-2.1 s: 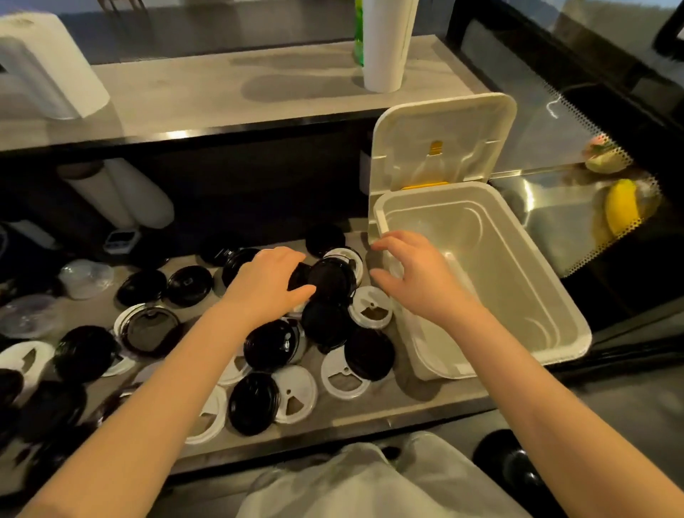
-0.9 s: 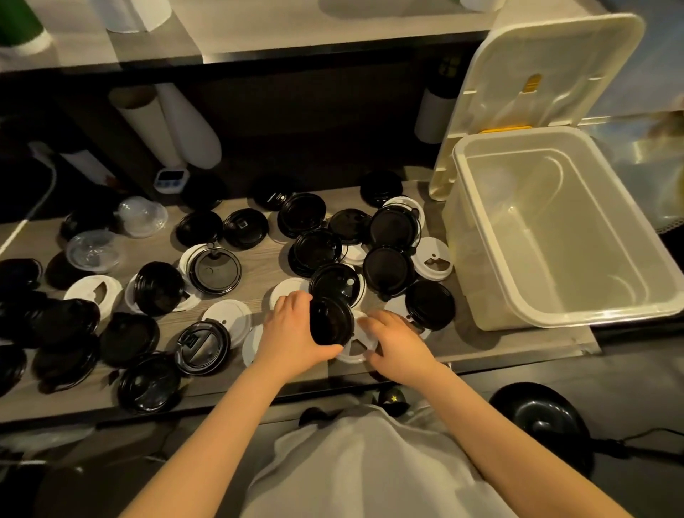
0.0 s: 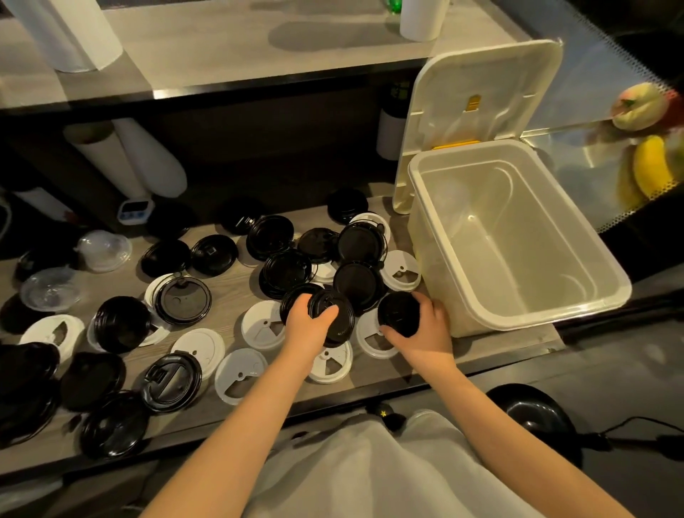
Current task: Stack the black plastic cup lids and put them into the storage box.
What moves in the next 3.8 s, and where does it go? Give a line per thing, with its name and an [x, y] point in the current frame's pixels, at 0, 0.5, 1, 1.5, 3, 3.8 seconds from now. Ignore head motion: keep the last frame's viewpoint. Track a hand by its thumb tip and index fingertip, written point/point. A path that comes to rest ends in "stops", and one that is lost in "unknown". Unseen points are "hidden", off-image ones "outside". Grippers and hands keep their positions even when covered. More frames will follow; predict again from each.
black cup lid: [331, 317] [330, 321] hidden hidden [123, 400] hidden
black cup lid: [399, 313] [343, 315] [283, 331] [190, 335] [156, 381] hidden
black cup lid: [171, 381] [171, 381] [171, 381] hidden [157, 376] [191, 359]
left hand: [335, 304]/[329, 295] [311, 293]/[339, 297] [276, 331]/[275, 314] [187, 340]/[176, 326] [147, 383]/[149, 370] [200, 357]/[204, 332]
right hand: [381, 326]/[411, 293] [329, 342]/[340, 286] [316, 348]/[313, 306] [277, 340]/[269, 333] [153, 402]/[163, 343] [220, 358]/[220, 310]

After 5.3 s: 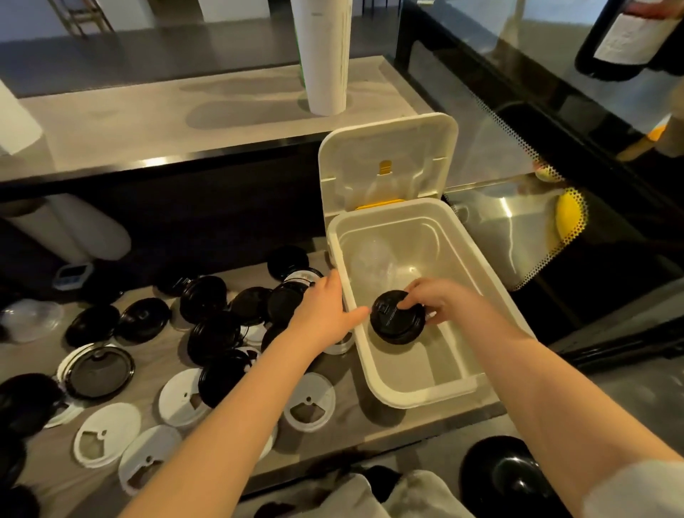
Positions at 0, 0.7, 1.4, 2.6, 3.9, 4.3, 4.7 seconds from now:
stack of transparent lids: [373, 264] [373, 264] [403, 272] [407, 261] stops
black cup lid: [398, 317] [387, 330] [387, 330] [368, 304] [378, 307] stops
left hand: [372, 308]/[349, 274] [373, 309]/[344, 258] [374, 313]/[347, 251] [370, 318]/[347, 260] [187, 358]/[180, 338] [183, 366]/[180, 343] [206, 339]/[190, 330]
right hand: [399, 309]/[402, 301] [376, 260]/[392, 228] [405, 273]/[395, 236] [373, 317]/[354, 281] [244, 340]/[243, 312] [215, 362]/[216, 325] [259, 350]/[264, 308]

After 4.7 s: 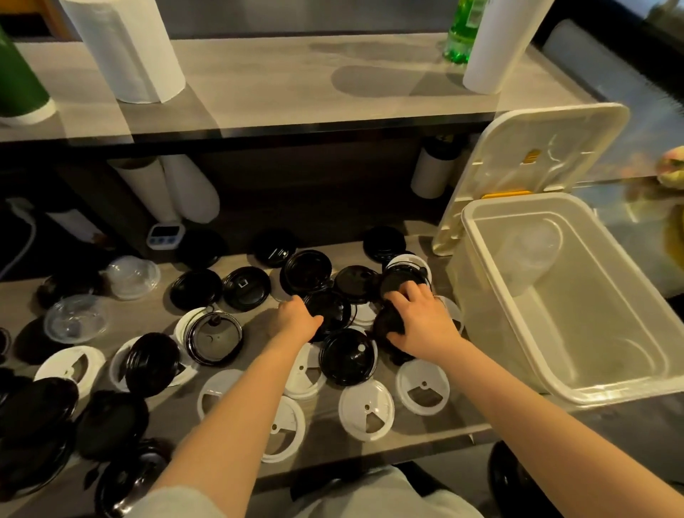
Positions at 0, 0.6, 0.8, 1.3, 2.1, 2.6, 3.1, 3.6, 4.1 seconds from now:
black cup lid: [327, 311] [318, 295] [311, 291] [307, 296] [320, 319] [271, 326] hidden hidden hidden
black cup lid: [391, 327] [397, 333] [397, 334] [397, 334] [343, 282] [270, 319] [249, 334] [265, 342] [270, 348]
left hand: [317, 314]/[295, 304] [296, 287]/[291, 293] [286, 291]/[285, 296] [286, 300]/[290, 292] [302, 313]/[303, 305] [240, 325]/[252, 308] [212, 320]/[256, 316] [256, 340]/[251, 325] [258, 338]/[254, 330]
right hand: [385, 331]/[385, 290] [387, 345]/[384, 300] [389, 346]/[379, 300] [401, 362]/[374, 313] [319, 307]/[351, 247] [304, 328]/[289, 313] [288, 351]/[279, 357] [301, 339]/[302, 326] [289, 339]/[296, 331]

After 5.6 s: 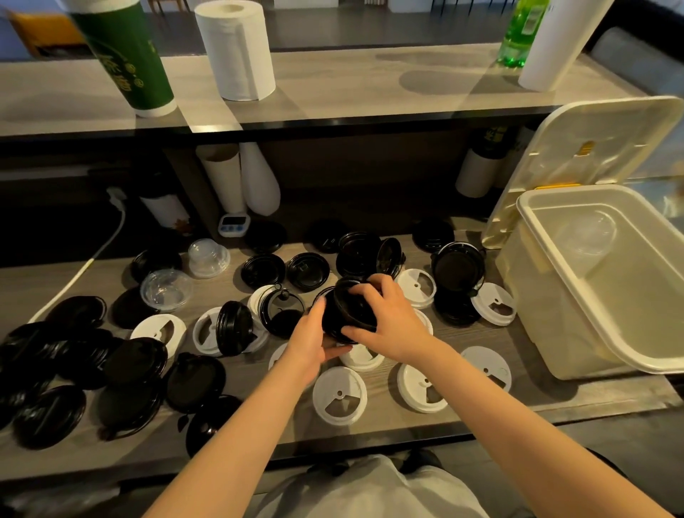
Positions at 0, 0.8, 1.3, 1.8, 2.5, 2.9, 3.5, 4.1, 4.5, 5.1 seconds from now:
black cup lid: [356, 304] [331, 306] [350, 283] [375, 276] [432, 291] hidden hidden hidden hidden hidden
black cup lid: [458, 267] [458, 267] [453, 262] [447, 261] [430, 278] [418, 288] [432, 287] [442, 289] stops
left hand: [325, 299]/[340, 303] [320, 306]/[306, 295] [337, 286]/[329, 276] [351, 285]/[342, 274] [387, 280]/[402, 278] [385, 286]/[402, 282] [416, 297]/[403, 277] [437, 299]/[411, 279] [444, 292]/[416, 277] [436, 296]/[408, 275]
right hand: [342, 330]/[350, 288] [370, 318]/[370, 302] [449, 271]/[462, 243] [446, 277]/[457, 238] [430, 300]/[443, 260] [449, 302]/[416, 284] [465, 264]/[446, 249] [451, 260]/[448, 257] [459, 254]/[461, 254] [449, 270]/[436, 252]

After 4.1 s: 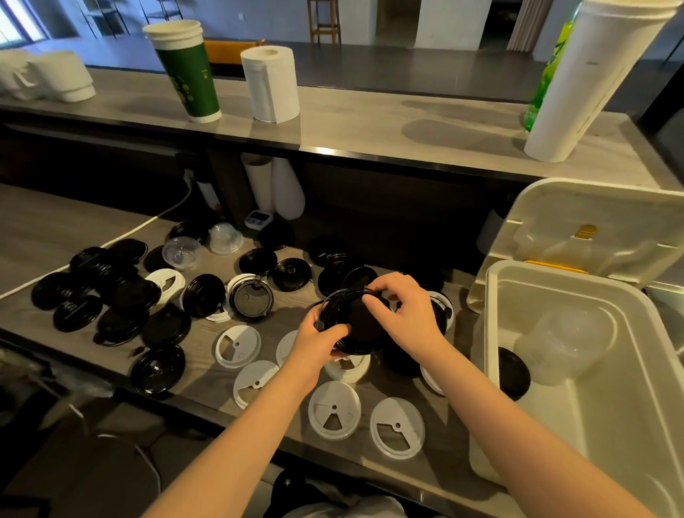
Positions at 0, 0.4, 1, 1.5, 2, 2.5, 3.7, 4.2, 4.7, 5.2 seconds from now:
black cup lid: [356, 320] [355, 320] [354, 320] [403, 319] [543, 351] [588, 376] [503, 419] [511, 425] [522, 413] [522, 413]
left hand: [349, 328]/[337, 302] [355, 323]/[340, 301] [347, 324]/[336, 297] [390, 321]/[390, 291] [507, 343]/[542, 324] [535, 350]/[560, 302] [512, 350]/[511, 308] [513, 350]/[510, 310] [443, 307]/[442, 274] [343, 286]/[344, 260]
right hand: [365, 295]/[364, 291] [373, 291]/[370, 291] [365, 304]/[365, 285] [412, 309]/[410, 289] [529, 349]/[513, 317] [553, 383]/[567, 335] [500, 452]/[493, 373] [509, 437]/[510, 384] [522, 327]/[529, 312] [419, 311]/[421, 280]

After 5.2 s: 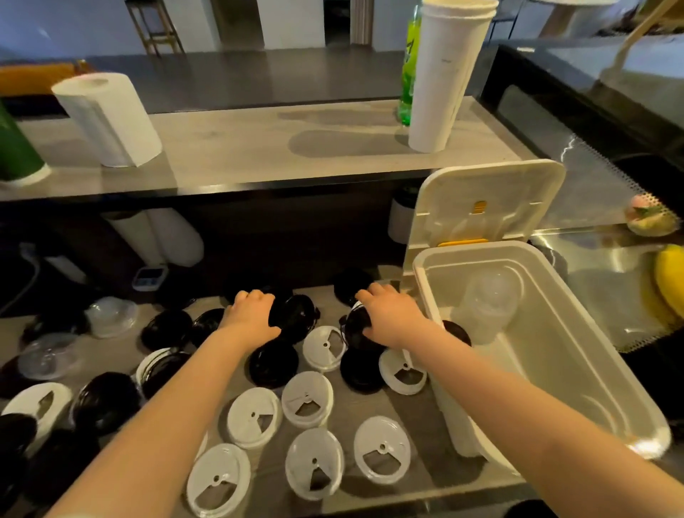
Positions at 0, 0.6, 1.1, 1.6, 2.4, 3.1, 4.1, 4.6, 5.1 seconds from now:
black cup lid: [295, 317] [300, 316] [291, 309] [280, 316] [279, 338] [281, 340] hidden hidden hidden
black cup lid: [361, 326] [359, 328] [358, 319] [297, 310] [280, 335] [282, 338] hidden hidden hidden
black cup lid: hidden hidden hidden [369, 320] [359, 318] [338, 313] [237, 332] [287, 317] [312, 324]
left hand: [280, 327]/[272, 297] [291, 299]/[287, 294] [277, 292]/[277, 291] [275, 315]/[284, 305] [272, 337]/[253, 327] [271, 336]/[259, 329] [239, 320]/[231, 300] [243, 299]/[265, 328] [301, 314]/[303, 303]
right hand: [366, 326]/[358, 293] [364, 334]/[368, 304] [354, 322]/[362, 316] [293, 323]/[290, 313] [351, 340]/[366, 287] [340, 318]/[344, 307] [258, 333]/[269, 306] [308, 321]/[303, 300] [331, 356]/[321, 312]

